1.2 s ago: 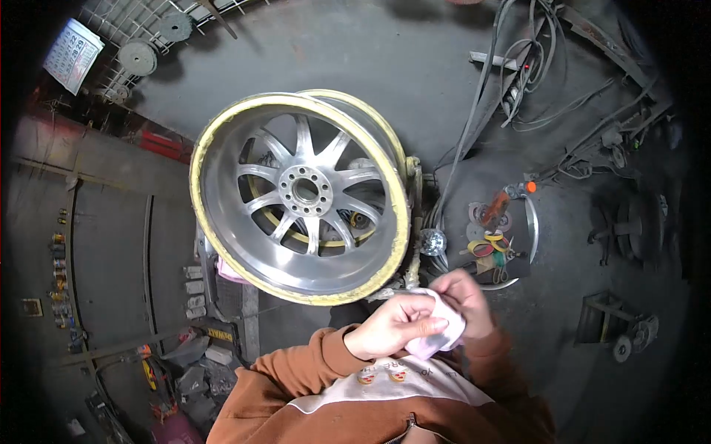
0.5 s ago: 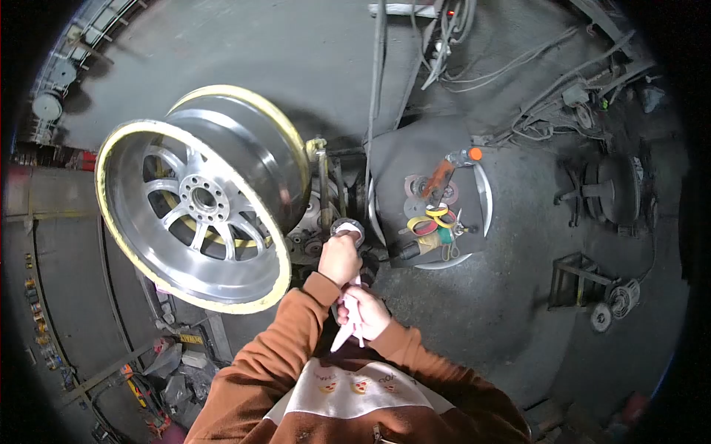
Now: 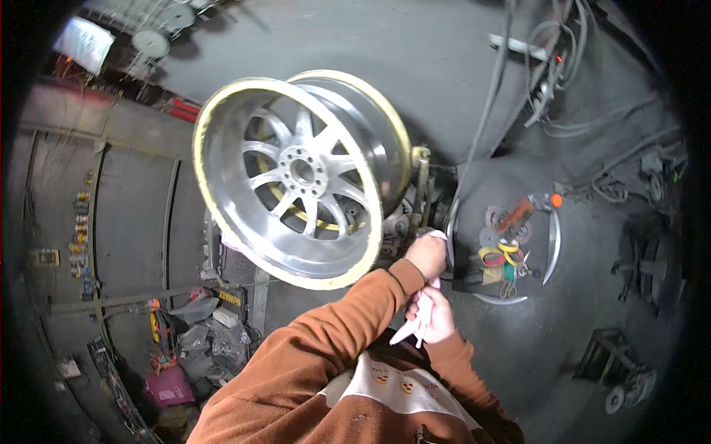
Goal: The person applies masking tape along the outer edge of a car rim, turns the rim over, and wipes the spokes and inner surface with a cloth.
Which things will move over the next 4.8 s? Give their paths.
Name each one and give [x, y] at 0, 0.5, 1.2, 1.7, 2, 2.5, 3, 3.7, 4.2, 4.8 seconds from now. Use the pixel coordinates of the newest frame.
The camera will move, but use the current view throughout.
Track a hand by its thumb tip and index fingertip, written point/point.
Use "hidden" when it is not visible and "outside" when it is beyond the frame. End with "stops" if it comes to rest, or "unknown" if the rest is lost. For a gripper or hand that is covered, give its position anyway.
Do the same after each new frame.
pale pink cloth: [425, 302] [342, 292] [388, 327] [407, 299] [416, 290] [312, 272] [304, 172] [320, 154] [287, 115] [284, 115]
left hand: [438, 255]/[436, 253] [341, 275]/[345, 247] [423, 277]/[430, 267] [434, 249]/[430, 248] [434, 258]/[443, 251] [312, 233]/[318, 210] [300, 124]/[294, 100] [308, 117]/[297, 97] [309, 122]/[295, 104] [306, 122]/[292, 103]
right hand: [426, 288]/[417, 292] [352, 331]/[348, 309] [394, 308]/[382, 317] [422, 276]/[413, 276] [414, 307]/[402, 305] [342, 325]/[337, 282] [302, 172]/[298, 161] [317, 168]/[313, 155] [321, 170]/[319, 156] [315, 172]/[313, 158]

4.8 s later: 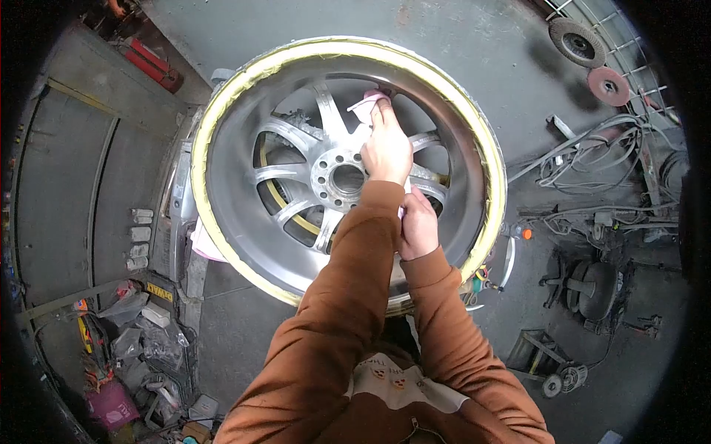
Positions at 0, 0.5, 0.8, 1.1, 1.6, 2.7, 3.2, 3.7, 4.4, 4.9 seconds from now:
pale pink cloth: [367, 109] [370, 103] [370, 102] [362, 125] [371, 123] [368, 118] [367, 128] [370, 231] [334, 217] [310, 186]
left hand: [394, 131]/[381, 98] [399, 124]/[384, 91] [398, 130]/[385, 98] [383, 148]/[369, 115] [395, 147]/[382, 110] [388, 148]/[378, 118] [384, 148]/[372, 120] [371, 175]/[367, 154] [337, 170]/[343, 144] [317, 134]/[323, 112]
right hand: [401, 198]/[393, 177] [400, 193]/[392, 172] [394, 192]/[386, 174] [383, 207]/[372, 193] [387, 200]/[376, 187] [379, 221]/[367, 206] [378, 216]/[365, 199] [365, 240]/[353, 235] [334, 241]/[322, 235] [309, 205]/[297, 201]

